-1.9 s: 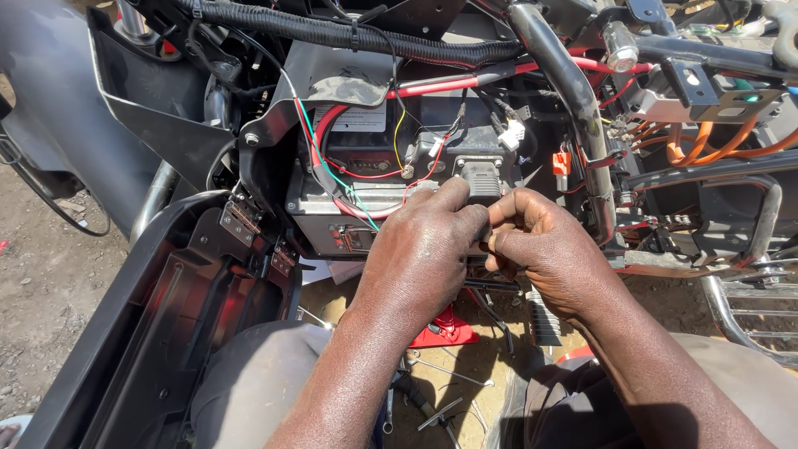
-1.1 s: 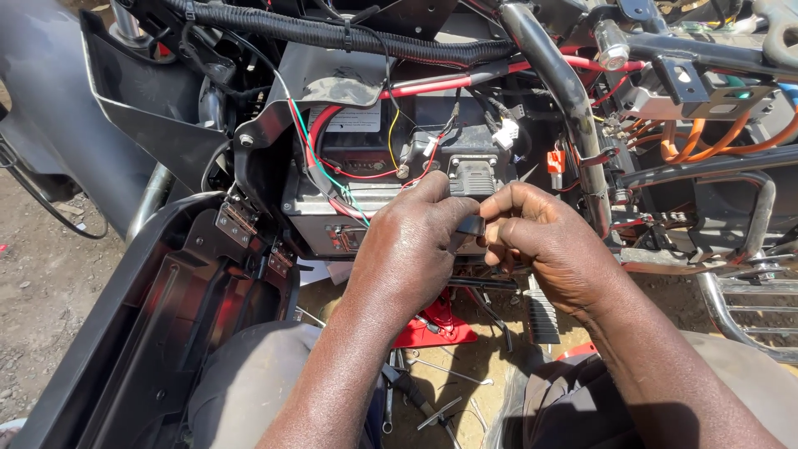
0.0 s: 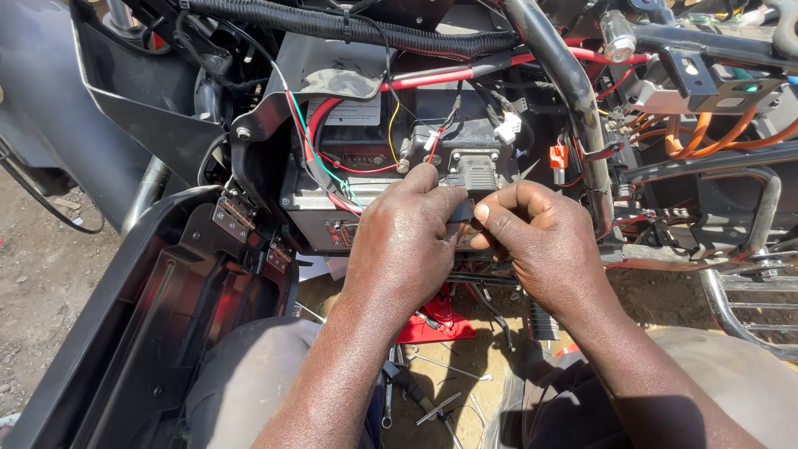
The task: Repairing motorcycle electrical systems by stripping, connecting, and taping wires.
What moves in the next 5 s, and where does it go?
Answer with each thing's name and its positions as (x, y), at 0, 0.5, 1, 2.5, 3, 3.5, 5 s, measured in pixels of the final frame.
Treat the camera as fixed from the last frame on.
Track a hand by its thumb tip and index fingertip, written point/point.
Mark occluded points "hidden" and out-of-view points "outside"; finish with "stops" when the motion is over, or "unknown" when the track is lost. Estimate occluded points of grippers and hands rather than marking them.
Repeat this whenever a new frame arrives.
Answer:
roll of black electrical tape: (459, 215) (458, 208) (488, 203) (484, 227) (445, 199) (471, 244) (482, 249)
grey-handled scissors: (786, 20) (786, 20) (786, 20) (786, 20) (660, 237) (558, 298) (594, 294)
left hand: (458, 223)/(451, 213) (465, 222)/(465, 206) (502, 210)/(472, 254) (498, 252)/(528, 210) (464, 221)/(481, 169) (491, 267)/(519, 221) (499, 271)/(524, 235)
right hand: (482, 207)/(482, 220) (489, 197)/(484, 210) (513, 199)/(513, 207) unknown

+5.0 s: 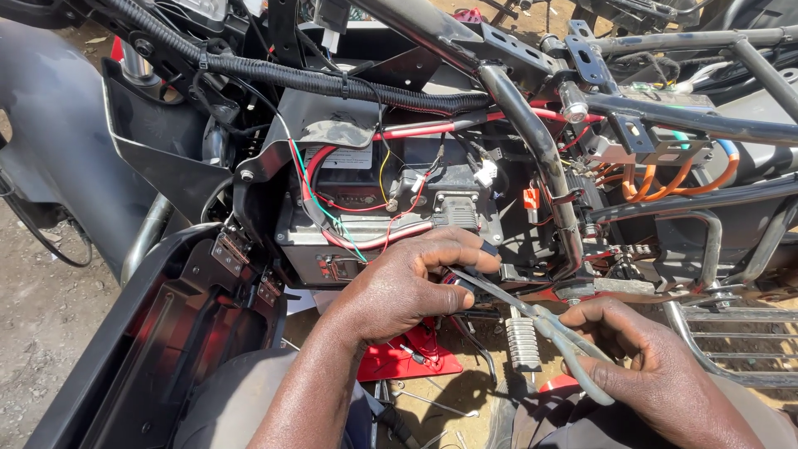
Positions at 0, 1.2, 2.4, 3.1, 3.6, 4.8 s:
roll of black electrical tape: (458, 281) hidden hidden hidden (463, 296) (445, 265)
grey-handled scissors: (536, 314) (581, 271) (611, 270) (604, 281) (590, 277) (544, 302)
left hand: (473, 301)/(495, 268) (474, 245)/(458, 231) (441, 239)/(448, 229) (473, 262)/(463, 259) (467, 320)/(485, 246) (464, 281)/(445, 210)
right hand: (572, 358)/(558, 329) (582, 323)/(583, 290) (588, 322)/(586, 289) (577, 327)/(574, 294) (578, 321)/(577, 278) (557, 350)/(540, 293)

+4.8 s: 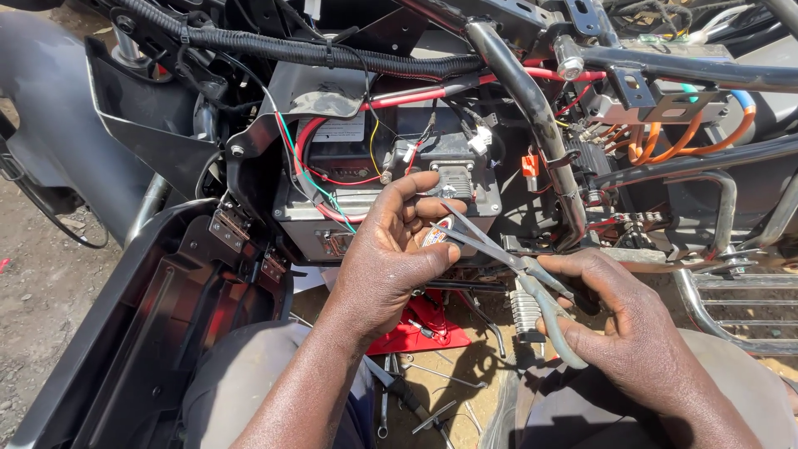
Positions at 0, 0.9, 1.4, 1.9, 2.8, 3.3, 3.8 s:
roll of black electrical tape: (436, 237) (473, 293) (489, 306) (487, 305) (486, 310) (507, 319) (501, 311)
grey-handled scissors: (519, 266) (488, 275) (489, 278) (484, 280) (487, 285) (530, 298) (529, 299)
left hand: (454, 252)/(436, 182) (483, 311)/(508, 254) (501, 323)/(515, 255) (498, 320)/(508, 256) (503, 339)/(507, 253) (503, 350)/(547, 273) (482, 341)/(545, 285)
right hand: (553, 320)/(537, 264) (531, 308)/(512, 290) (515, 312)/(502, 292) (525, 308)/(512, 300) (517, 313)/(510, 308) (573, 277)/(563, 283) (575, 276)/(564, 280)

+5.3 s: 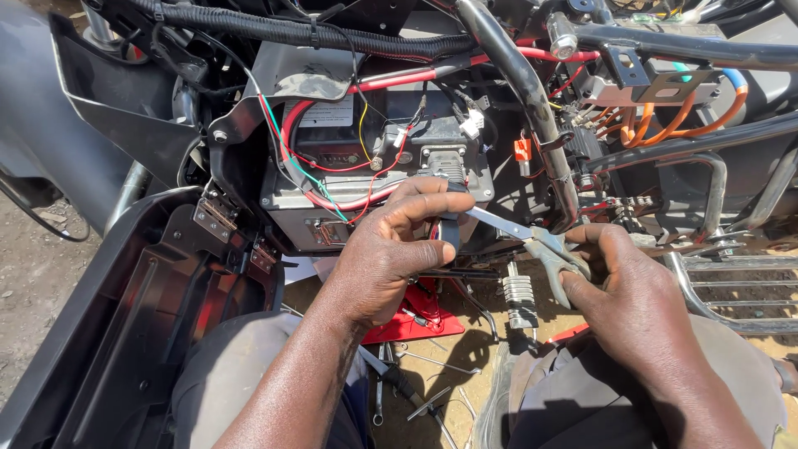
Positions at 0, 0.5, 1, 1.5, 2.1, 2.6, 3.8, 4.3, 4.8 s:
roll of black electrical tape: (443, 234) (419, 242) (429, 259) (393, 220) hidden hidden hidden (329, 90) (327, 81)
grey-handled scissors: (534, 238) (526, 265) (514, 268) (548, 236) (612, 193) (761, 254) outside stops
short strip of black tape: hidden hidden (460, 205) (424, 168) (427, 183) (434, 184) (484, 221) (492, 187) (493, 189)
left hand: (452, 259)/(468, 204) (411, 272)/(458, 210) (422, 290)/(475, 228) (393, 248)/(437, 192) (385, 237)/(415, 192) (400, 234)/(428, 193) (439, 262)/(482, 225) (344, 108)/(315, 53) (362, 75)/(339, 76)
right hand: (569, 278)/(571, 243) (564, 302)/(547, 272) (550, 306)/(539, 281) (579, 281)/(575, 250) (604, 251)/(628, 213) (773, 311)/(784, 278) (500, 237)/(482, 208) (512, 182)/(506, 180) (511, 184)/(504, 183)

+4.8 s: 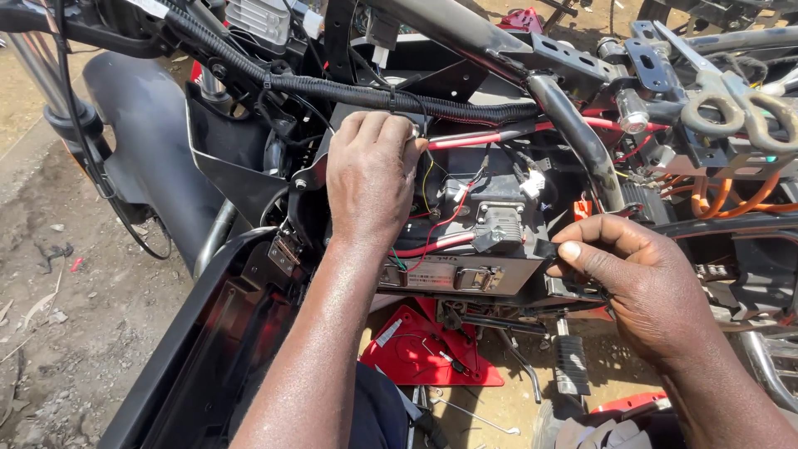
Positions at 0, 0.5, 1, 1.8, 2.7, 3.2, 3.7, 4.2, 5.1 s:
short strip of black tape: (546, 251) (500, 308) (487, 311) (468, 327) (375, 296) (360, 275) (349, 277) stops
thin spliced green and red wires: (405, 268) (405, 268) (405, 268) (385, 264) (358, 249) (357, 255) stops
left hand: (427, 139)/(406, 140) (483, 332)/(492, 252) (484, 328)/(487, 286) (372, 283)/(378, 279) (343, 262)/(354, 253) (336, 265)/(344, 243) (327, 266)/(331, 234) (331, 265)/(335, 236) (331, 267)/(340, 268)
right hand: (566, 248)/(558, 246) (520, 302)/(509, 295) (541, 322)/(486, 310) (475, 327)/(476, 334) (372, 289)/(371, 286) (359, 262)/(359, 265) (347, 260)/(348, 260) (339, 259)/(340, 254) (339, 264)/(343, 264)

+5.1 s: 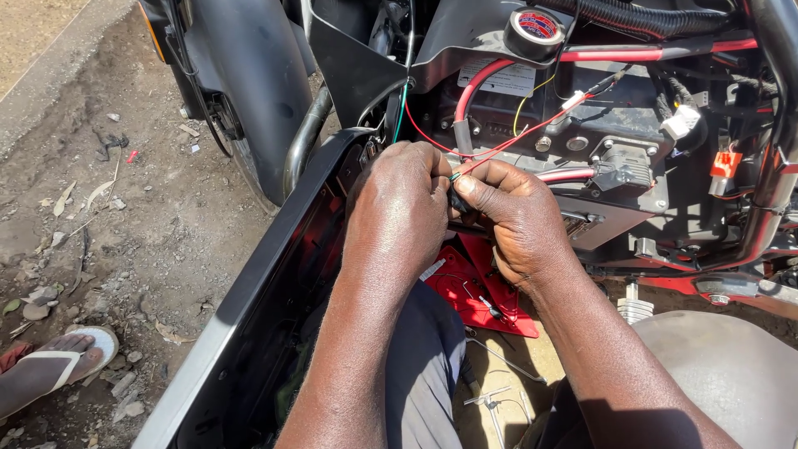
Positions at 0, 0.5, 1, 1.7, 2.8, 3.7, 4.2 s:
short strip of black tape: (456, 200) (462, 205) (471, 212) (467, 200) (471, 181) (472, 174) (469, 173)
thin spliced green and red wires: (455, 176) (457, 178) (465, 182) (463, 171) (471, 181) stops
left hand: (440, 180)/(448, 184) (444, 178)/(447, 192) (450, 184)/(452, 199) (450, 177)/(452, 186) (461, 184)/(460, 196) (462, 177)/(459, 200) (467, 192)/(453, 161)
right hand: (447, 180)/(447, 182) (448, 181)/(448, 182) (466, 189)/(469, 199) (466, 182)/(460, 174) (467, 184)/(473, 188) (476, 162)/(467, 170) (477, 149)/(476, 150)

